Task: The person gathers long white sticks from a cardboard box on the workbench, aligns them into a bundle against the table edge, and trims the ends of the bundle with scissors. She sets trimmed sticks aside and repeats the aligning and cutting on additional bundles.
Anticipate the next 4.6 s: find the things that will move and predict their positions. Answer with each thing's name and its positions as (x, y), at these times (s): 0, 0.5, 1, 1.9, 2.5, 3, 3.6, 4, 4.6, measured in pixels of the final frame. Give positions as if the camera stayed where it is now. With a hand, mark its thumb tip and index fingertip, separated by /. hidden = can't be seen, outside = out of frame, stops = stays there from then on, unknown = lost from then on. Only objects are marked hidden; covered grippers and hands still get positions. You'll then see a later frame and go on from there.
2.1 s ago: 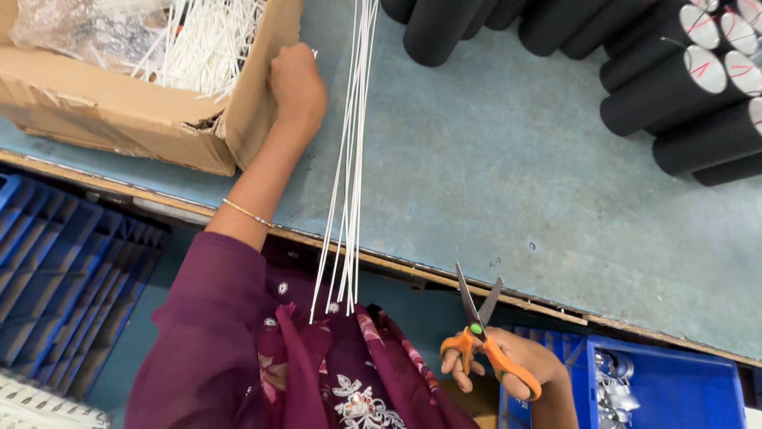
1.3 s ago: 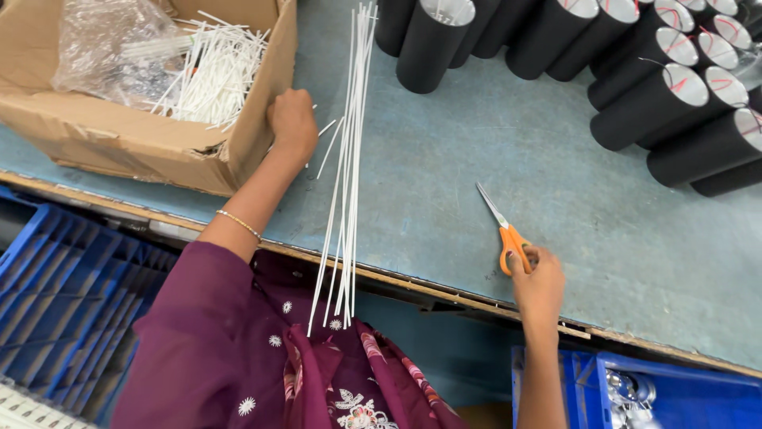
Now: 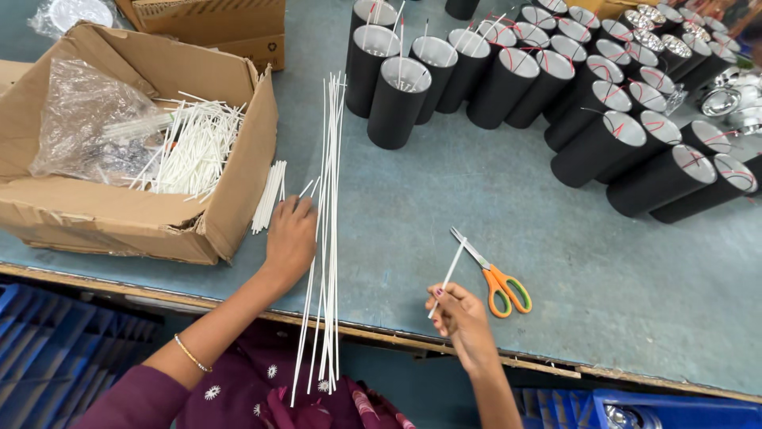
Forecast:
bundle of long white sticks: (329, 229) (329, 229) (329, 229) (329, 233) (330, 235) (343, 240) (349, 247) stops
single short white stick: (448, 278) (446, 278) (452, 280) (348, 325) (338, 330) (366, 331) stops
bunch of short white sticks: (269, 195) (267, 187) (263, 192) (249, 219) stops
left hand: (308, 226)/(314, 211) (292, 207)/(290, 200) (297, 231)/(295, 207) (329, 341)/(344, 342) (331, 338)/(342, 340) (353, 342)/(365, 342) (363, 340)/(374, 341) stops
right hand: (440, 292)/(432, 292) (441, 293)/(430, 296) (450, 294)/(438, 299) (348, 339)/(341, 351) (341, 346)/(336, 354) (369, 344)/(373, 361) (376, 349)/(376, 359) (376, 351)/(378, 359) (371, 351)/(370, 350)

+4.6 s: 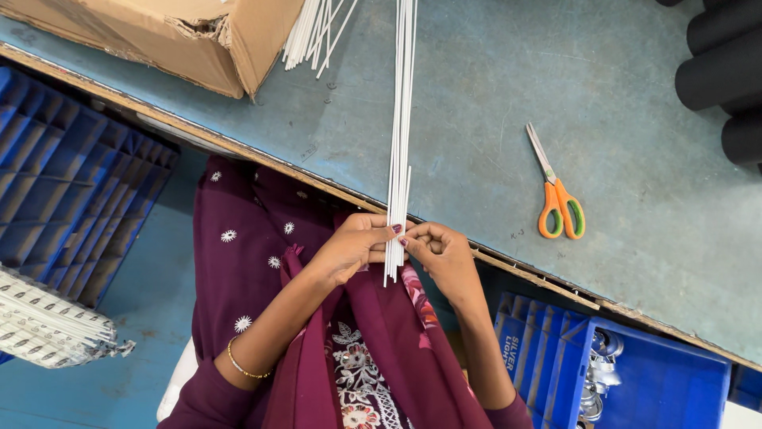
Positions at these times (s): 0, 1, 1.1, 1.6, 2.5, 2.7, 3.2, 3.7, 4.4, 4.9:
bundle of long white sticks: (402, 119) (398, 125) (398, 125) (398, 130) stops
right hand: (406, 240)/(403, 238) (375, 289)/(412, 222) (376, 284)/(413, 219) (380, 280)/(411, 219) (402, 244)/(404, 230) (403, 244)/(400, 238) (401, 238)/(402, 239) (403, 234)/(404, 231) (371, 277)/(398, 221) (377, 273)/(399, 221)

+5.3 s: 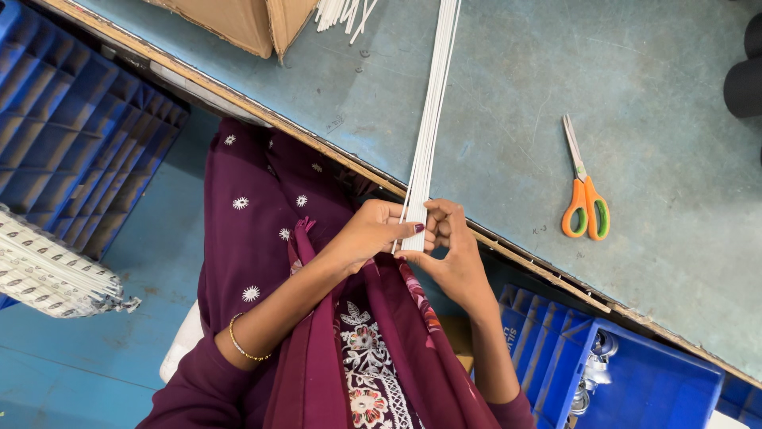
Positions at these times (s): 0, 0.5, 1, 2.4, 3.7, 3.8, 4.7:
bundle of long white sticks: (431, 112) (431, 113) (432, 113) (420, 130) (410, 134) stops
single short white stick: (427, 200) (429, 200) (431, 201) hidden hidden hidden (407, 229)
left hand: (415, 226)/(428, 224) (419, 226)/(426, 227) (419, 226)/(431, 224) (394, 266)/(406, 268) (396, 257)/(410, 257) stops
right hand: (399, 258)/(427, 206) (388, 259)/(419, 213) (397, 258)/(426, 215) (402, 212)/(391, 220) (392, 290)/(406, 217) (379, 308)/(405, 224) (384, 292)/(400, 232)

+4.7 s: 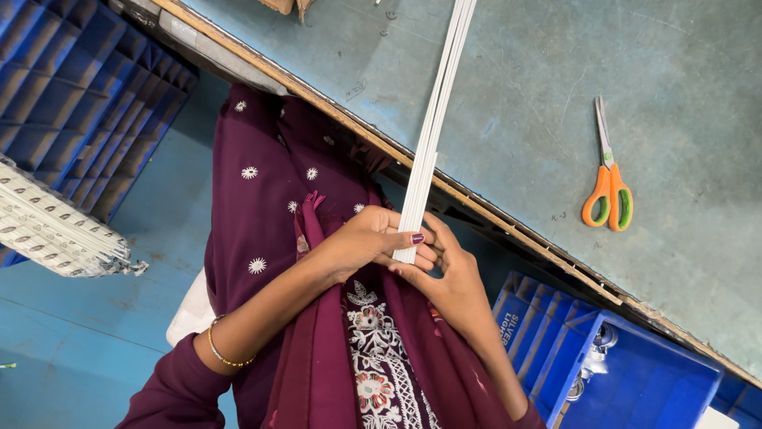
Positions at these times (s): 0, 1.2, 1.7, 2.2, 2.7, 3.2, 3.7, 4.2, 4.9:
orange-handled scissors: (608, 162) (608, 162) (608, 162) (608, 162) (610, 164) (605, 169) (454, 247) (399, 232) (393, 227)
bundle of long white sticks: (436, 110) (443, 95) (440, 99) (442, 99) (447, 94) (438, 97) (418, 95) (414, 107) (404, 106)
left hand: (413, 234)/(428, 238) (383, 282)/(393, 289) (379, 282)/(393, 287) (404, 212)/(415, 221) (407, 209)/(412, 223) (389, 223)/(394, 236) (356, 231)/(365, 242) (356, 236)/(370, 245) (356, 229)/(367, 241)
right hand: (397, 270)/(417, 210) (409, 194)/(395, 194) (406, 193)/(395, 194) (406, 191)/(397, 194) (603, 212)/(621, 203) (604, 215)/(620, 209) (478, 295)/(458, 294) (434, 274)/(414, 272) (428, 268)/(422, 269)

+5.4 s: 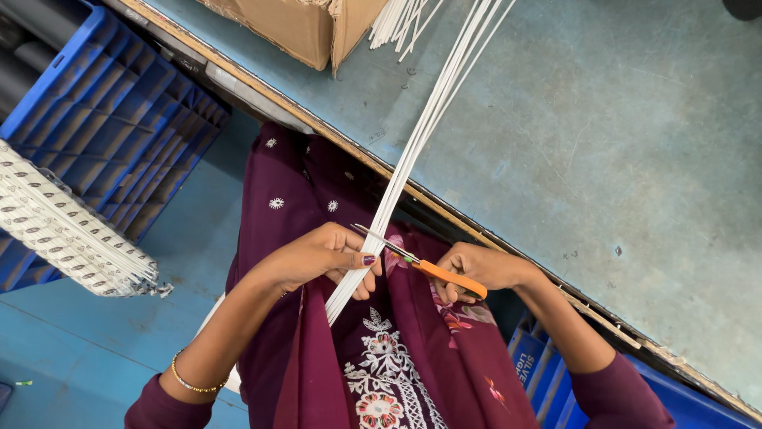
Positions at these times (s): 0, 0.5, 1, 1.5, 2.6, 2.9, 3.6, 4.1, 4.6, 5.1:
orange-handled scissors: (413, 261) (416, 266) (408, 267) (403, 271) (392, 268) (399, 278) (398, 276) (396, 278) stops
left hand: (372, 257)/(378, 272) (370, 261)/(376, 275) (375, 268)/(378, 282) (371, 265)/(374, 279) (365, 272)/(367, 287) (367, 271)/(370, 285) (369, 274)/(369, 290) (362, 273)/(363, 288) (364, 279)/(363, 295) (364, 280)/(365, 296)
right hand: (442, 297)/(453, 299) (447, 303)/(456, 306) (439, 310)/(443, 308) (430, 316)/(439, 316) (421, 316)/(424, 313) (430, 333)/(412, 315) (428, 325)/(417, 318) (414, 317)/(407, 312) (418, 330)/(405, 322) (413, 326)/(415, 323)

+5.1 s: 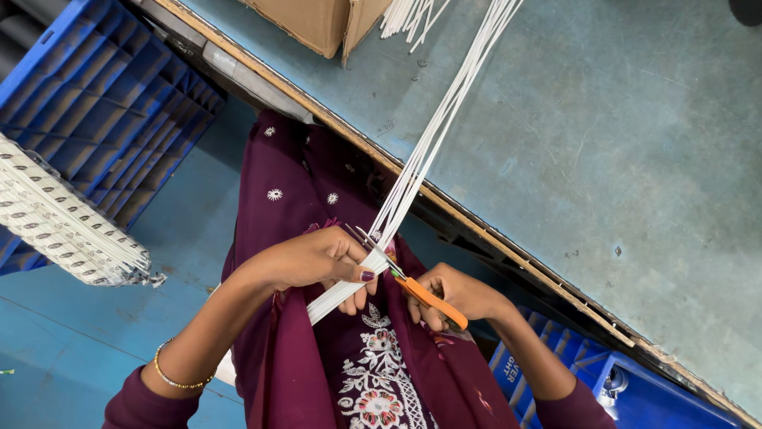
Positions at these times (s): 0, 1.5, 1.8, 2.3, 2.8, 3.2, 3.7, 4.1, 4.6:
orange-handled scissors: (399, 275) (405, 277) (406, 276) (412, 281) (410, 280) (408, 284) (408, 280) (407, 285) (409, 286)
left hand: (370, 275)/(370, 291) (373, 270)/(373, 286) (371, 271)/(371, 286) (369, 267)/(367, 283) (368, 269)/(368, 285) (374, 288)/(375, 303) (378, 282)/(378, 297) (378, 286)/(379, 303) (379, 288)/(380, 304)
right hand: (416, 323)/(418, 319) (425, 329)/(419, 322) (428, 323)/(430, 321) (437, 332)/(436, 329) (427, 325)/(437, 327) (436, 344)/(420, 327) (429, 337)/(425, 327) (424, 343)/(415, 328) (424, 337)/(426, 331)

